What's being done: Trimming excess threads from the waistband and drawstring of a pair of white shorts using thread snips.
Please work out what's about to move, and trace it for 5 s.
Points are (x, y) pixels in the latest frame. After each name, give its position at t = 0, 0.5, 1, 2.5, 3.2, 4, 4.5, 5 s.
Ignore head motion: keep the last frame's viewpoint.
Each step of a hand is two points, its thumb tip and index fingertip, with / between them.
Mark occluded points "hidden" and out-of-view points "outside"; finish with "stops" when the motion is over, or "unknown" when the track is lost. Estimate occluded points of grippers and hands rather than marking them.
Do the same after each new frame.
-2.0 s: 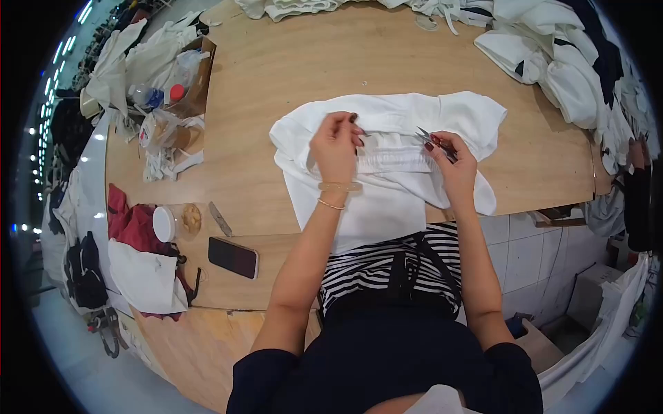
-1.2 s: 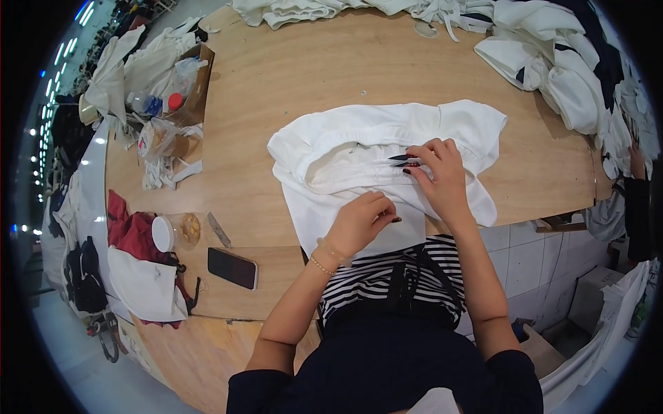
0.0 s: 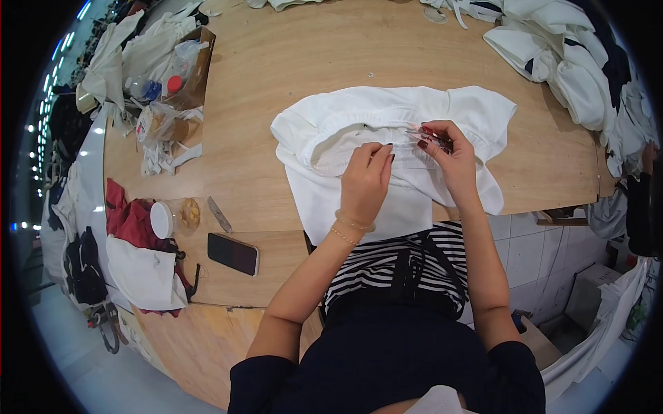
white shorts: (390, 150) (391, 149) (390, 150) (390, 149) (389, 150) (408, 147) (420, 153) (416, 156)
red-handled thread snips: (431, 138) (433, 141) (407, 147) (403, 149) (434, 127) (409, 155) (406, 154) (414, 145)
left hand: (390, 161)/(390, 150) (389, 155)/(388, 146) (383, 151)/(383, 146) (379, 146)/(380, 142) (366, 171)/(372, 183) (386, 146)/(393, 135) (372, 139)/(385, 138) (365, 139)/(380, 136)
right hand: (422, 144)/(424, 130) (424, 147)/(428, 134) (412, 154)/(416, 143) (410, 156)/(415, 144) (421, 136)/(426, 127) (419, 156)/(413, 137) (409, 155)/(405, 149) (414, 148)/(414, 135)

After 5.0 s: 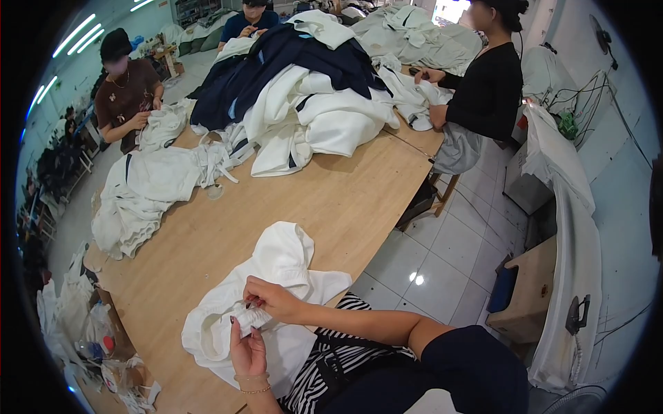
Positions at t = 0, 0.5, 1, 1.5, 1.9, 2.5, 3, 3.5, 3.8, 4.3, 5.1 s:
white shorts: (265, 306) (261, 312) (245, 319) (244, 322) (244, 322) (243, 323) (242, 324) (243, 322) (244, 321) (250, 318) (253, 310)
red-handled thread snips: (254, 303) (250, 325) (264, 283) (254, 301) (257, 301) (255, 300) (253, 299) (258, 296) (270, 279) (262, 281) (260, 277)
left hand: (231, 321)/(239, 311) (234, 329)/(239, 319) (234, 323)/(235, 317) (236, 323)/(238, 316) (235, 323)/(241, 317) (241, 324)/(241, 318) (242, 323)/(243, 314) (240, 323)/(241, 315) (248, 323)/(244, 311) (281, 332)/(261, 310) (267, 335)/(260, 329)
right hand: (257, 304)/(247, 299) (250, 321)/(245, 316) (265, 292)/(264, 282) (262, 305)/(261, 296) (264, 303)/(260, 294) (262, 303)/(259, 293) (258, 304)/(255, 295) (262, 304)/(260, 292) (259, 293)/(260, 285) (266, 285)/(264, 281) (257, 277)/(257, 275)

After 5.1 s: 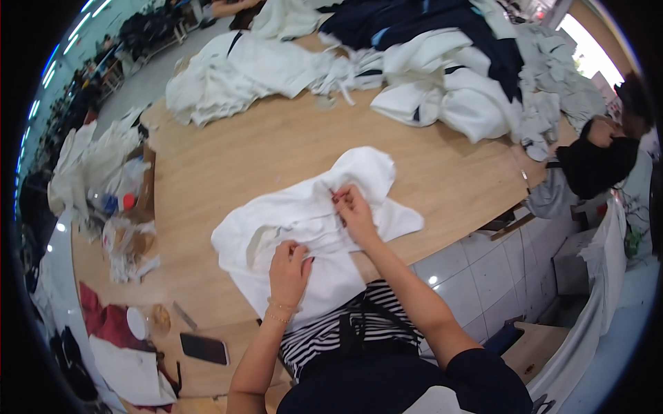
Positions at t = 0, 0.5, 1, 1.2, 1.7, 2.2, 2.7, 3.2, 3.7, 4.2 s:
red-handled thread snips: (338, 202) (352, 192) (329, 215) (330, 210) (333, 211) (332, 210) (351, 225) (341, 231) stops
left hand: (312, 260)/(309, 251) (321, 255)/(315, 249) (298, 246)/(300, 245) (273, 239)/(272, 233) (247, 236)/(248, 236) (319, 237)/(315, 236) (311, 229)/(311, 226) stops
right hand: (335, 200)/(336, 198) (345, 191)/(348, 184) (323, 227)/(327, 223) (323, 223)/(329, 223) (324, 224)/(330, 224) (324, 224)/(330, 224) (353, 234)/(355, 224) (345, 238)/(346, 228) (343, 237)/(346, 229) (339, 238)/(342, 230)

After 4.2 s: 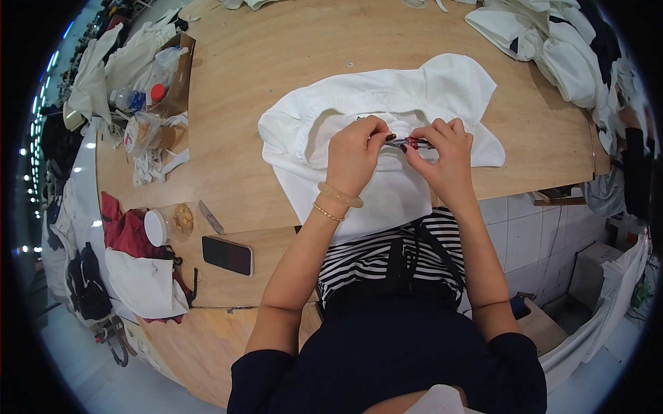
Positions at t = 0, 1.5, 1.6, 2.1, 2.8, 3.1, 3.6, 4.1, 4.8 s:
red-handled thread snips: (409, 143) (426, 137) (441, 130) (415, 142) (417, 149) (414, 146) (419, 140) (416, 148) (403, 172)
left hand: (381, 132)/(380, 130) (390, 157)/(389, 149) (409, 212)/(409, 210) (376, 154)/(380, 154) (379, 158)/(385, 161) (379, 157)/(384, 160) (382, 159)/(386, 164) (381, 158)/(386, 164) (384, 163)/(391, 160)
right hand: (410, 151)/(416, 143) (424, 146)/(429, 134) (437, 141)/(442, 129) (415, 155)/(419, 137) (417, 161)/(422, 142) (419, 159)/(421, 138) (414, 158)/(421, 137) (417, 160)/(422, 142) (404, 149)/(402, 142)

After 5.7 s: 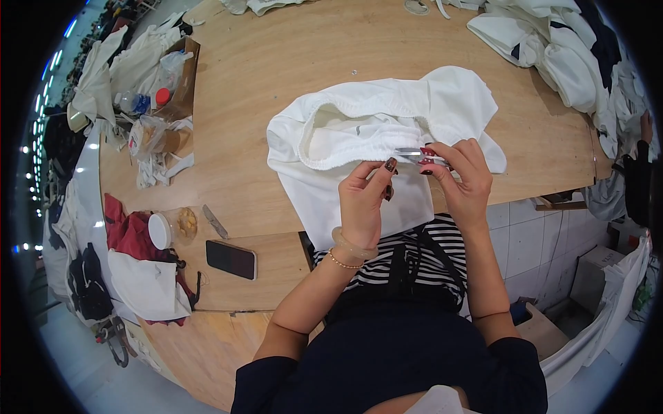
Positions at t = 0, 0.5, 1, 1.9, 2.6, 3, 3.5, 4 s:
red-handled thread snips: (424, 156) (421, 155) (439, 142) (403, 154) (477, 150) (454, 131) (459, 129) (453, 136)
left hand: (389, 165)/(394, 162) (389, 166)/(394, 164) (382, 164)/(388, 156) (386, 164)/(393, 157) (393, 179)/(401, 189) (406, 246)/(407, 216) (421, 250)/(440, 222) (359, 172)/(360, 152)
right hand: (422, 167)/(434, 148) (420, 167)/(431, 147) (422, 149)/(423, 133) (408, 151)/(407, 144) (460, 143)/(457, 156) (443, 120)/(434, 136) (446, 119)/(437, 135) (444, 129)/(438, 125)

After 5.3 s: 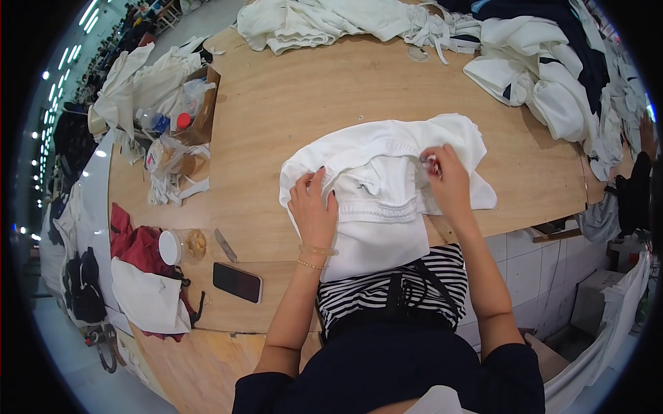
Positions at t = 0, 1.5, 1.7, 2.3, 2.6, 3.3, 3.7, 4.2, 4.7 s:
red-handled thread snips: (432, 166) (438, 161) (435, 158) (435, 160) (432, 159) (489, 184) (435, 195) (511, 146) (471, 176)
left hand: (330, 198)/(324, 171) (383, 161)/(384, 151) (388, 160)/(388, 151) (386, 163)/(387, 153) (386, 162)/(387, 153) (332, 197)/(332, 180) (304, 180)/(292, 175) (243, 158)/(254, 151) (288, 186)/(289, 185)
right hand: (431, 167)/(429, 155) (437, 172)/(444, 150) (435, 170)/(442, 149) (434, 171)/(442, 152) (431, 170)/(440, 153) (473, 175)/(473, 175) (437, 191)/(436, 171) (505, 135)/(504, 131) (460, 177)/(456, 177)

